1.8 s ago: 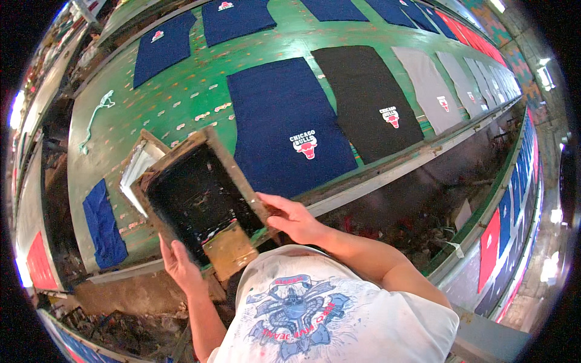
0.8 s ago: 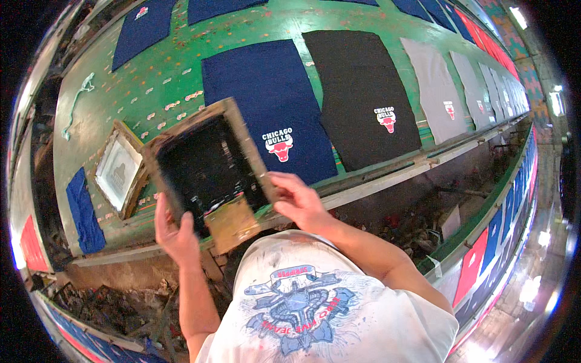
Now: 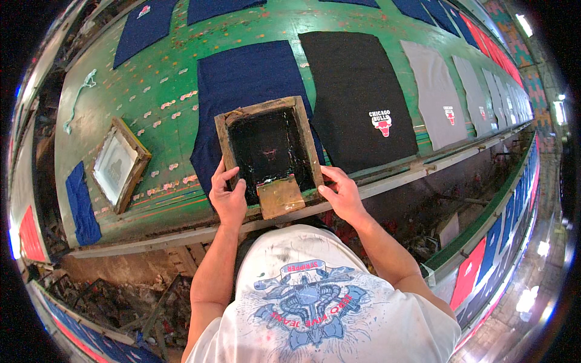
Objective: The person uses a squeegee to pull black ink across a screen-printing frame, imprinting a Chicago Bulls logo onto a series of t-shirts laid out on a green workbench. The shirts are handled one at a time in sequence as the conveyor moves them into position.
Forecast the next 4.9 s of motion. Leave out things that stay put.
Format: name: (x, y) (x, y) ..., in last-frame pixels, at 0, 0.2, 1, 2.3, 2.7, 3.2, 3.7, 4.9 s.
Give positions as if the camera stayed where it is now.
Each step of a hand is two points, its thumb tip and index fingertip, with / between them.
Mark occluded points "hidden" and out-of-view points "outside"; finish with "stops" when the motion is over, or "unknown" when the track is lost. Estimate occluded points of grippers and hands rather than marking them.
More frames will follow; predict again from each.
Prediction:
wooden screen-printing frame with black ink: (270, 152) (269, 153) (271, 153) (272, 155) (271, 153) (271, 154) (279, 148) (377, 127)
wooden squeegee: (281, 197) (281, 197) (283, 197) (265, 132) (276, 191) (285, 196) (292, 196) (387, 168)
left hand: (241, 180)/(236, 169) (242, 180)/(237, 171) (243, 180)/(240, 174) (243, 181)/(226, 157) (243, 181)/(225, 157) (243, 181)/(231, 157) (246, 179)/(242, 162) (354, 153)/(354, 146)
right hand: (321, 187)/(320, 167) (322, 187)/(320, 167) (324, 185)/(323, 168) (280, 135)/(263, 130) (288, 199)/(270, 192) (316, 182)/(319, 155) (331, 197)/(328, 170) (408, 170)/(409, 147)

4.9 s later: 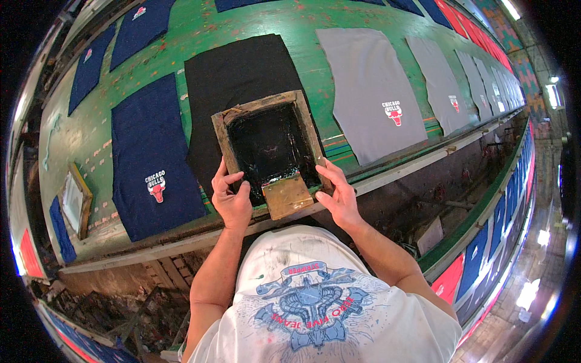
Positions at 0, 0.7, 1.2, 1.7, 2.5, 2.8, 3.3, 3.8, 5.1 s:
wooden screen-printing frame with black ink: (269, 150) (270, 150) (268, 151) (271, 150) (267, 157) (266, 153) (269, 152) (269, 145) (390, 117)
wooden squeegee: (287, 196) (286, 196) (282, 196) (282, 190) (258, 135) (269, 172) (282, 196) (290, 196) (405, 152)
left hand: (245, 183)/(241, 176) (244, 182)/(240, 175) (243, 183)/(240, 178) (250, 182)/(247, 175) (239, 184)/(223, 160) (239, 184)/(222, 161) (243, 186)/(229, 160) (240, 184)/(234, 165) (368, 141)/(368, 137)
right hand: (316, 196)/(318, 167) (317, 194)/(320, 167) (302, 211)/(289, 198) (302, 192)/(286, 184) (277, 138)/(257, 131) (285, 179)/(268, 172) (304, 197)/(297, 172) (328, 190)/(324, 163) (424, 146)/(417, 134)

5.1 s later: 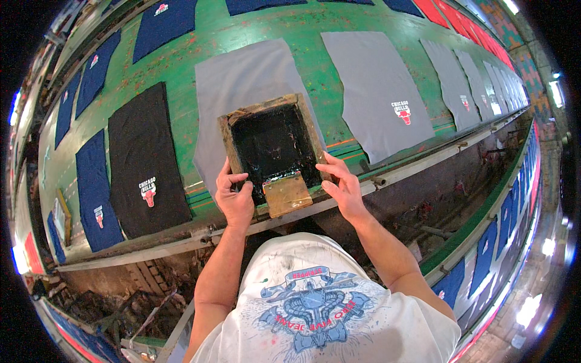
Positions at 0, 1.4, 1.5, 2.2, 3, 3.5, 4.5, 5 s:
wooden screen-printing frame with black ink: (272, 151) (271, 152) (271, 153) (275, 152) (270, 157) (272, 153) (334, 120) (399, 114)
wooden squeegee: (287, 195) (286, 195) (286, 195) (280, 190) (265, 154) (284, 197) (351, 168) (415, 152)
left hand: (247, 182)/(245, 177) (246, 184)/(243, 179) (246, 184)/(243, 179) (250, 178)/(239, 162) (242, 180)/(237, 169) (244, 182)/(235, 166) (299, 160)/(301, 146) (385, 146)/(392, 137)
right hand: (322, 184)/(317, 167) (314, 201)/(311, 190) (308, 207)/(304, 196) (303, 196)/(285, 186) (282, 158)/(269, 152) (299, 214)/(285, 199) (384, 165)/(379, 141) (432, 147)/(427, 134)

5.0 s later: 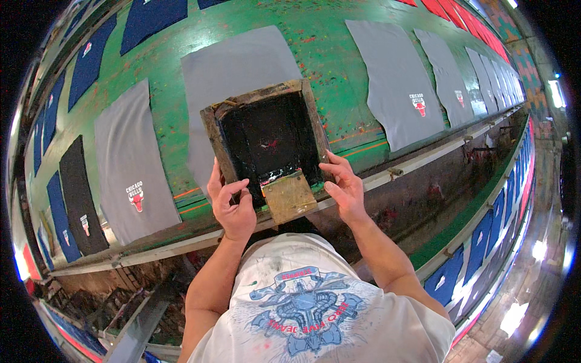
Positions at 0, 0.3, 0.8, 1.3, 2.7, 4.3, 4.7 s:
wooden screen-printing frame with black ink: (267, 145) (273, 146) (273, 149) (275, 148) (276, 145) (252, 155) (201, 209)
wooden squeegee: (289, 197) (292, 196) (292, 194) (292, 193) (284, 158) (277, 207) (234, 259)
left hand: (243, 190)/(246, 183) (248, 188)/(248, 181) (249, 186)/(248, 181) (248, 186)/(248, 181) (251, 177)/(252, 177) (225, 206)/(226, 206) (176, 251)/(176, 253)
right hand: (324, 186)/(321, 165) (328, 184)/(324, 165) (330, 183)/(325, 166) (325, 182)/(324, 164) (301, 157)/(284, 154) (317, 191)/(315, 156) (284, 250)/(258, 199)

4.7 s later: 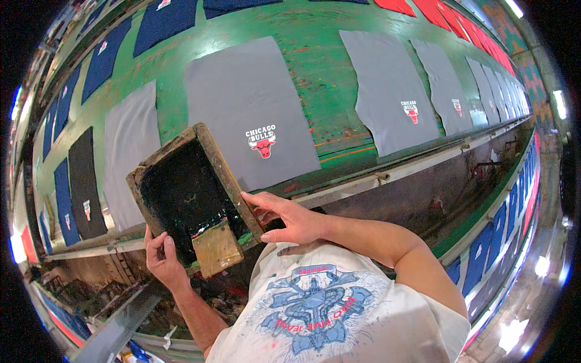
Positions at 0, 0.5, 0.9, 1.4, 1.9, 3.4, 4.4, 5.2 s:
wooden screen-printing frame with black ink: (192, 198) (215, 188) (304, 132) (404, 114) (401, 117) (404, 118) (398, 118) (396, 118)
wooden squeegee: (217, 249) (238, 239) (320, 189) (415, 153) (412, 154) (412, 146) (407, 148) (414, 147)
left hand: (166, 237)/(166, 238) (187, 232)/(184, 224) (262, 181)/(264, 169) (391, 140)/(398, 134) (387, 141)/(390, 139) (386, 135)/(387, 134) (381, 138)/(383, 137) (381, 140)/(381, 138)
right hand: (263, 242)/(242, 192) (289, 232)/(270, 183) (363, 179)/(356, 141) (431, 145)/(427, 129) (428, 145)/(426, 130) (440, 140)/(437, 129) (427, 160)/(423, 151) (435, 160)/(435, 150)

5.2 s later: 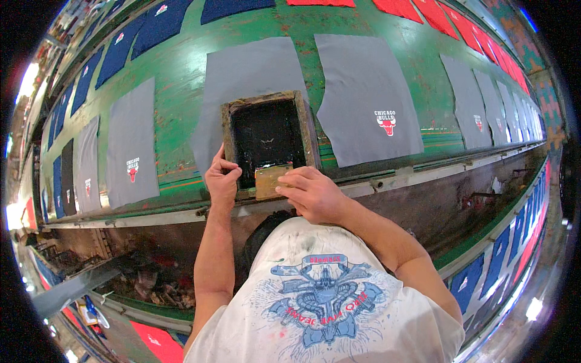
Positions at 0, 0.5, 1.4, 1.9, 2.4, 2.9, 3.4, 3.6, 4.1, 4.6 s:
wooden screen-printing frame with black ink: (269, 143) (270, 144) (270, 144) (271, 144) (272, 144) (269, 140) (291, 123) (344, 118) (379, 126) (379, 126)
wooden squeegee: (273, 181) (274, 182) (274, 176) (272, 144) (268, 157) (277, 185) (298, 176) (344, 168) (378, 169) (375, 168)
left hand: (239, 169)/(234, 169) (242, 169)/(238, 169) (242, 169)/(239, 170) (242, 170)/(241, 170) (241, 171)/(241, 169) (238, 168)/(238, 153) (255, 154)/(256, 149) (306, 146)/(307, 141) (351, 148)/(352, 147) (347, 150)/(347, 148)
right hand: (293, 202)/(281, 191) (292, 203)/(279, 188) (287, 189)/(271, 175) (285, 143)/(270, 138) (283, 164)/(266, 156) (294, 184)/(293, 158) (340, 173)/(341, 147) (382, 166)/(383, 144) (412, 165)/(410, 150) (412, 165)/(409, 150)

